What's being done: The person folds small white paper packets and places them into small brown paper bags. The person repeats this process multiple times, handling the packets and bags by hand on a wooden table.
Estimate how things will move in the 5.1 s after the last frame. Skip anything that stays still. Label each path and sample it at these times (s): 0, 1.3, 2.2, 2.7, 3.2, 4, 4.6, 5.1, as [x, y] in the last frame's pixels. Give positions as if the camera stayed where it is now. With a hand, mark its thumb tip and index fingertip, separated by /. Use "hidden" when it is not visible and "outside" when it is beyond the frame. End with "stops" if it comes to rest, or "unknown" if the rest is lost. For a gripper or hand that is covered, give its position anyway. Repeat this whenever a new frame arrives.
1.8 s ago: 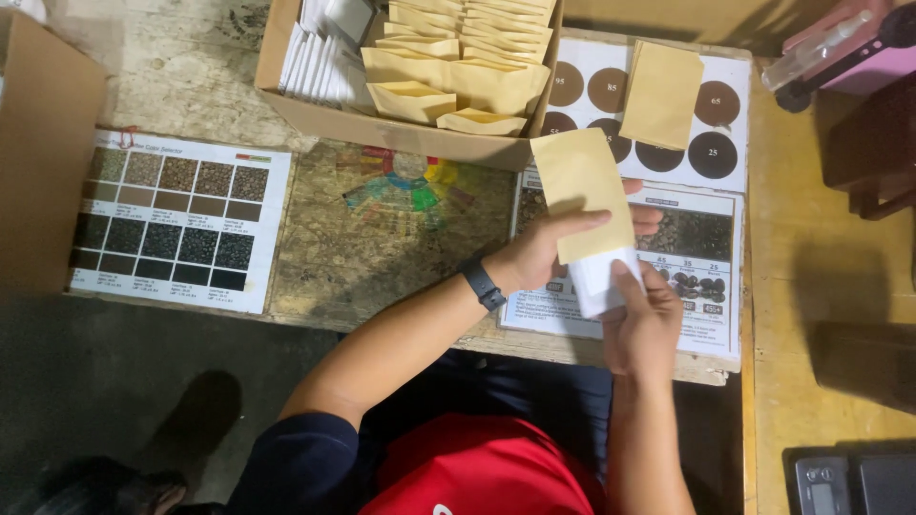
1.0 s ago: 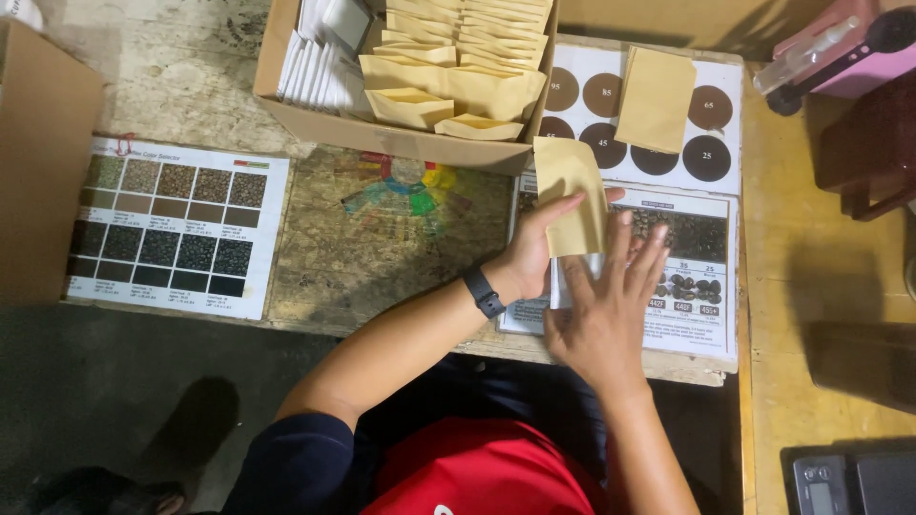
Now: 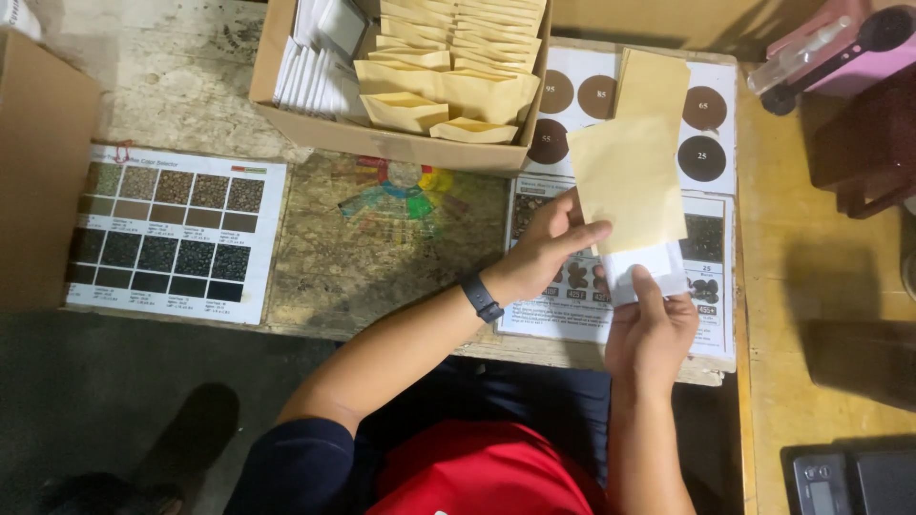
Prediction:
brown paper bag: [627, 185] [566, 202] [568, 209] [578, 221] [588, 223] [584, 219] [597, 237] [603, 251]
white paper packet: [644, 270] [564, 282] [578, 287] [597, 283] [615, 295] [595, 289] hidden hidden
left hand: [616, 230]/[630, 208] [596, 189]/[612, 189] [597, 192]/[616, 195] [584, 210]/[611, 226] [608, 237]/[643, 183] [599, 231]/[638, 190] [609, 246]/[652, 209] [610, 254]/[656, 213]
right hand: [634, 265]/[636, 246] [558, 309]/[552, 262] [607, 304]/[599, 261] [628, 285]/[607, 249] [609, 285]/[605, 267] [602, 275]/[598, 268] [610, 270]/[615, 256] [615, 275]/[616, 261]

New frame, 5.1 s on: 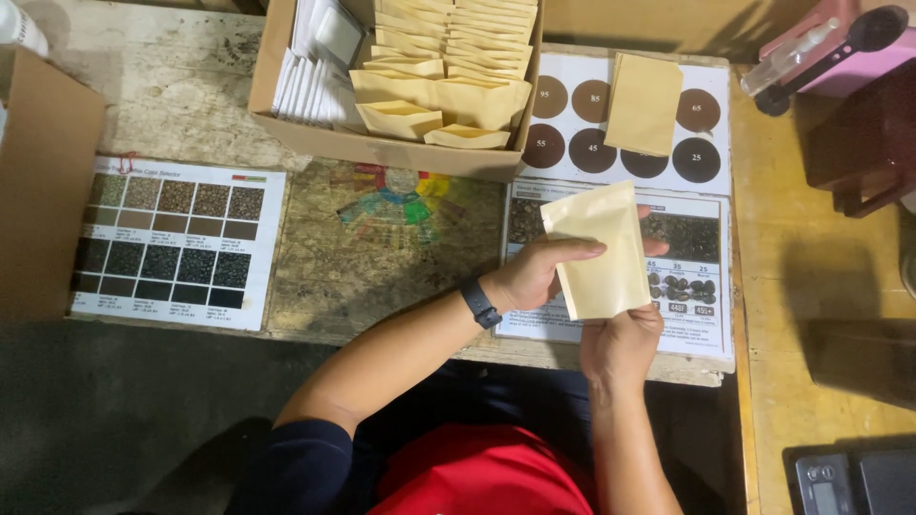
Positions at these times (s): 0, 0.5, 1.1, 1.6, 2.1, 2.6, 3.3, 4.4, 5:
brown paper bag: [597, 252] [605, 268] [648, 235] [655, 259] [625, 249] [664, 227] [651, 232] [637, 257] [624, 273]
left hand: [603, 255]/[648, 213] [620, 259]/[663, 233] [612, 242]/[618, 223] [629, 266]/[626, 268] [609, 236]/[596, 250] [621, 264]/[598, 288] [606, 256]/[577, 295] [610, 260]/[574, 287] [619, 275]/[571, 293]
right hand: [610, 276]/[611, 262] [619, 272]/[619, 263] [654, 265]/[649, 266] [655, 261]/[657, 261] [621, 262]/[609, 262] [642, 267]/[619, 275] [635, 276]/[601, 294] [637, 267]/[608, 288] [640, 265]/[618, 279]

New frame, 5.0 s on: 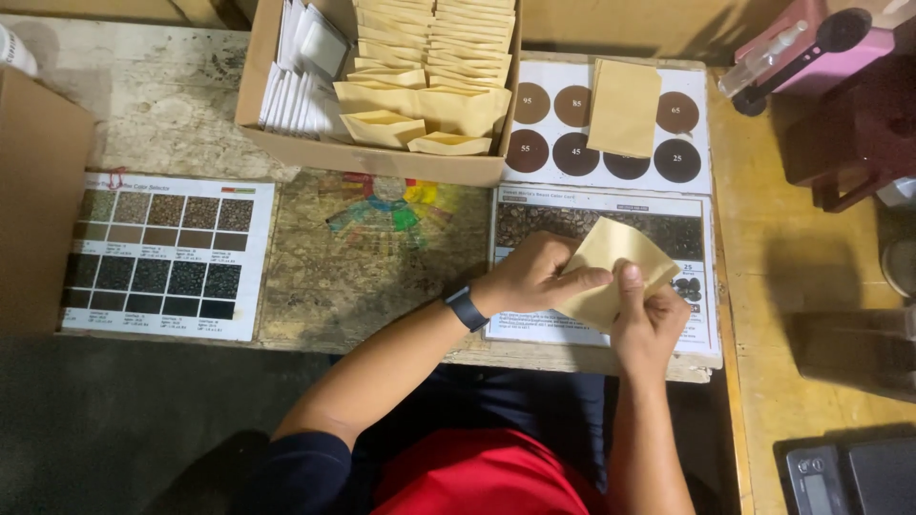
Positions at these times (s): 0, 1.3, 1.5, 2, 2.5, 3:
brown paper bag: [613, 273] [611, 266] [606, 266] [366, 74] outside [344, 8]
left hand: [606, 275]/[560, 295] [597, 278]/[577, 282] [591, 280]/[567, 278] [361, 83]/[351, 62] outside [307, 16]/[310, 9]
right hand: [628, 265]/[608, 280] [594, 295]/[587, 317] [591, 298]/[583, 316] [613, 296]/[603, 296] [603, 292]/[597, 291] [600, 291]/[596, 291]

